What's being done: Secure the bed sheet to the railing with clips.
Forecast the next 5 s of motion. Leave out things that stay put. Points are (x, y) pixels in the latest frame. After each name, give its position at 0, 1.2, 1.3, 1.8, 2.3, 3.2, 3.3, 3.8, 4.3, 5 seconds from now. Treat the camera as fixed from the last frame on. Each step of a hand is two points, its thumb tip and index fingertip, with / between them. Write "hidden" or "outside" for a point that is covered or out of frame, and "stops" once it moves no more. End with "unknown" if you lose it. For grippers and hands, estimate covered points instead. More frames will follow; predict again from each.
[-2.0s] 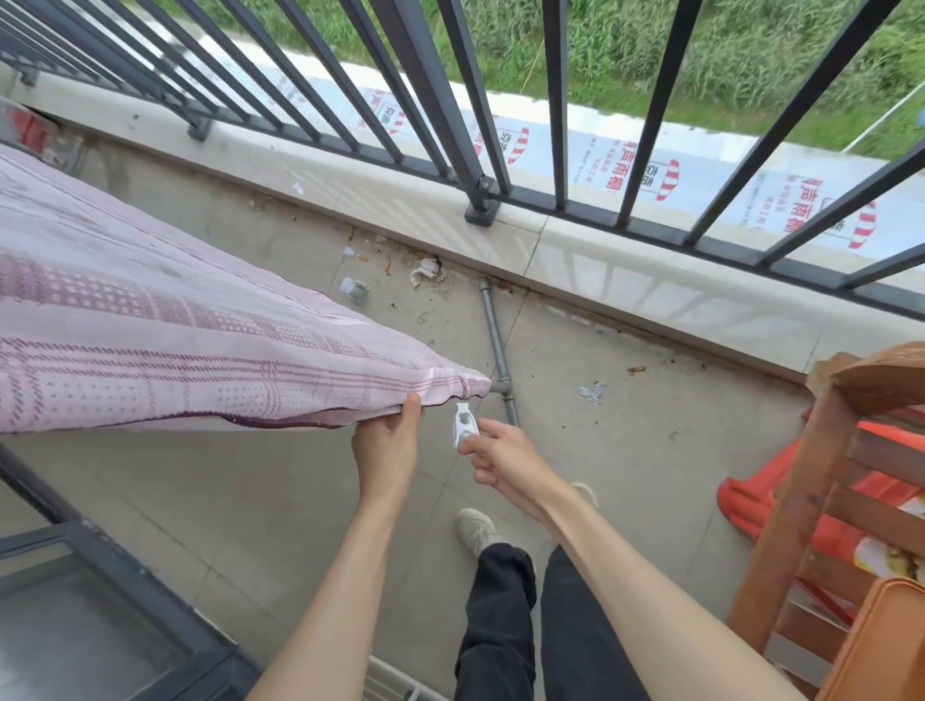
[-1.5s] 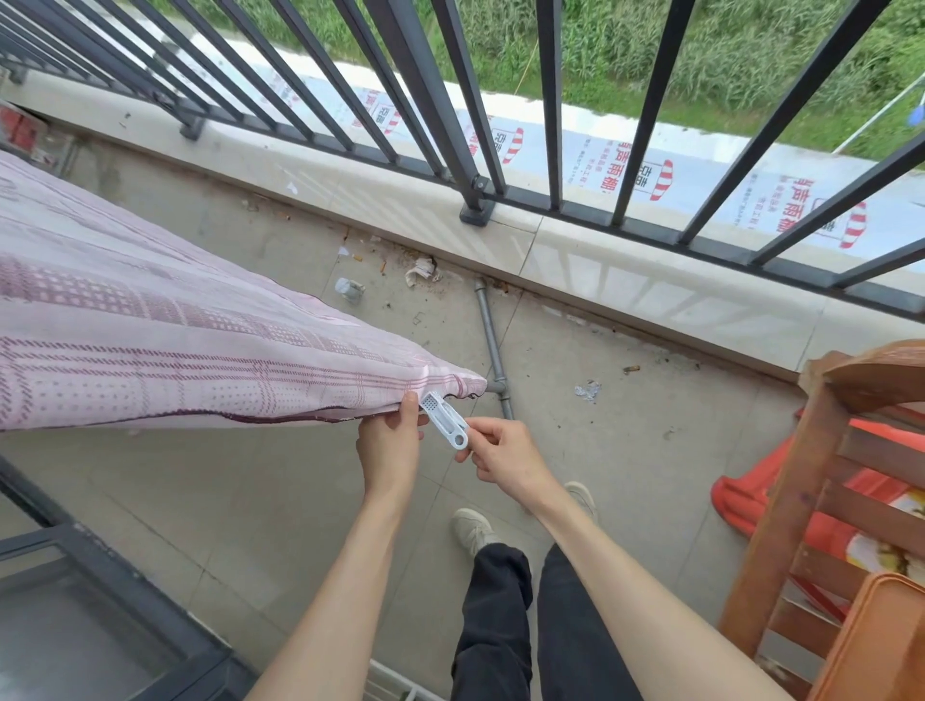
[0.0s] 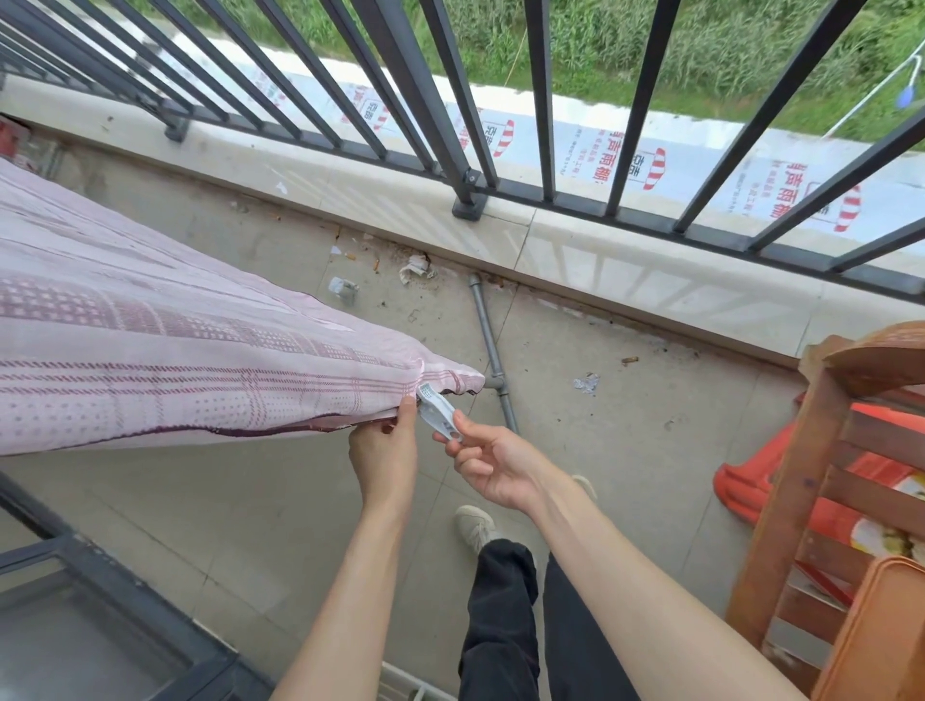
light grey plastic clip: hidden hidden outside outside outside (119, 695) outside outside outside outside
light grey plastic clip: hidden hidden outside outside outside (260, 656) (92, 594) outside outside outside
left hand: (405, 394)/(417, 411) (486, 534)/(473, 479) (521, 598)/(513, 517) outside outside (122, 695)/(151, 638) outside/(8, 599) outside outside outside
right hand: (448, 418)/(434, 443) (560, 512)/(598, 467) (613, 589)/(678, 531) outside outside (251, 681)/(249, 659) (65, 617)/(62, 597) outside outside outside

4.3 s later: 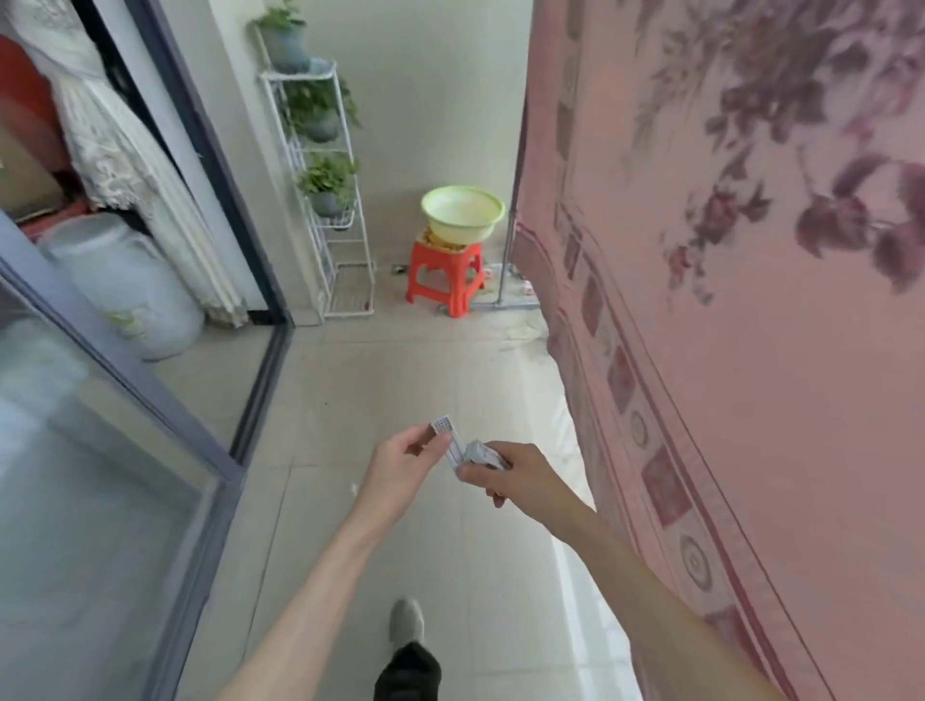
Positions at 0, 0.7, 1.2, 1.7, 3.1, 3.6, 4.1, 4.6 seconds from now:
light grey plastic clip: (448, 439) (417, 198) (428, 111) (451, 76) (542, 46) (545, 49) (533, 40) (542, 54)
light grey plastic clip: (484, 457) (449, 203) (458, 117) (500, 89) (529, 71) stops
left hand: (452, 435)/(457, 443) (421, 201)/(427, 195) (426, 123)/(426, 114) (449, 84)/(449, 81) (538, 52)/(542, 52) (540, 56)/(547, 55) (526, 38)/(540, 54) (536, 56)/(549, 62)
right hand: (460, 473)/(479, 482) (431, 203)/(435, 208) (441, 114)/(446, 123) (491, 79)/(491, 90) (526, 66)/(527, 65) (525, 59)/(528, 58) (527, 62)/(531, 62) (527, 67)/(532, 59)

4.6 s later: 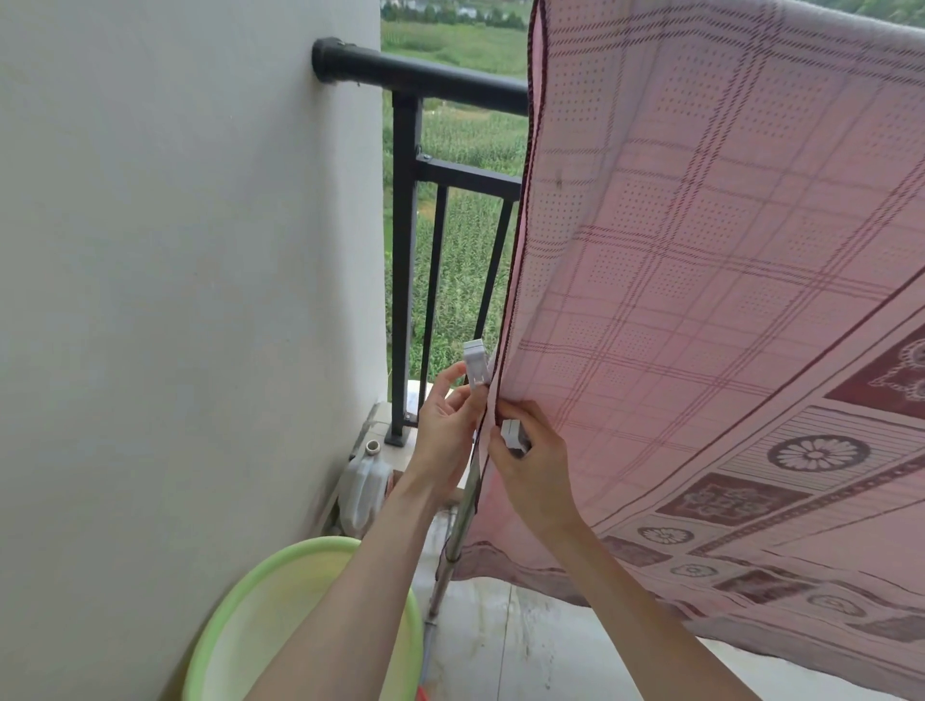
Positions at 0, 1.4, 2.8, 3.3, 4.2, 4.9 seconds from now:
light grey plastic clip: (476, 364) (468, 358) (476, 365) (448, 384) (461, 392) (459, 394)
light grey plastic clip: (515, 437) (493, 441) (478, 487) (464, 473) (461, 483) (491, 565)
left hand: (487, 386)/(479, 362) (478, 386)/(487, 371) (475, 389)/(464, 368) (434, 405)/(432, 387) (449, 392)/(447, 374) (483, 467)/(483, 456)
right hand: (490, 426)/(479, 398) (474, 436)/(480, 391) (467, 423)/(450, 430) (461, 421)/(464, 423) (460, 434)/(466, 432) (479, 551)/(478, 541)

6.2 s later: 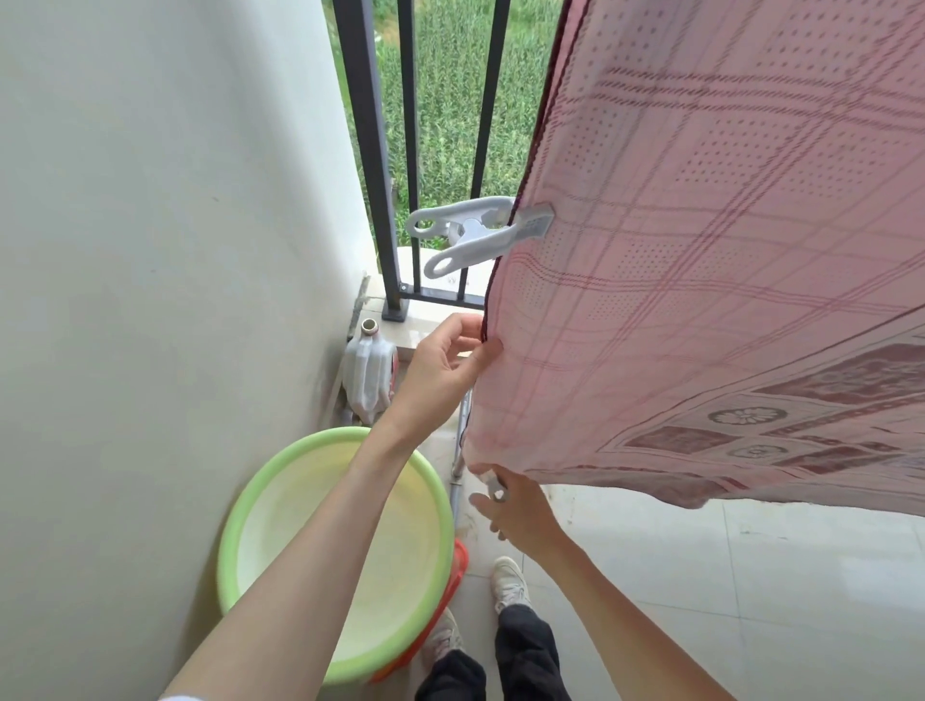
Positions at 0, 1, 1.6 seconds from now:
light grey plastic clip: (494, 486) (475, 434) (456, 429)
left hand: (505, 338)/(502, 334) (486, 374)/(485, 373) (485, 365)/(477, 372)
right hand: (470, 494)/(469, 471) (483, 426)/(465, 425) (454, 449)/(442, 453)

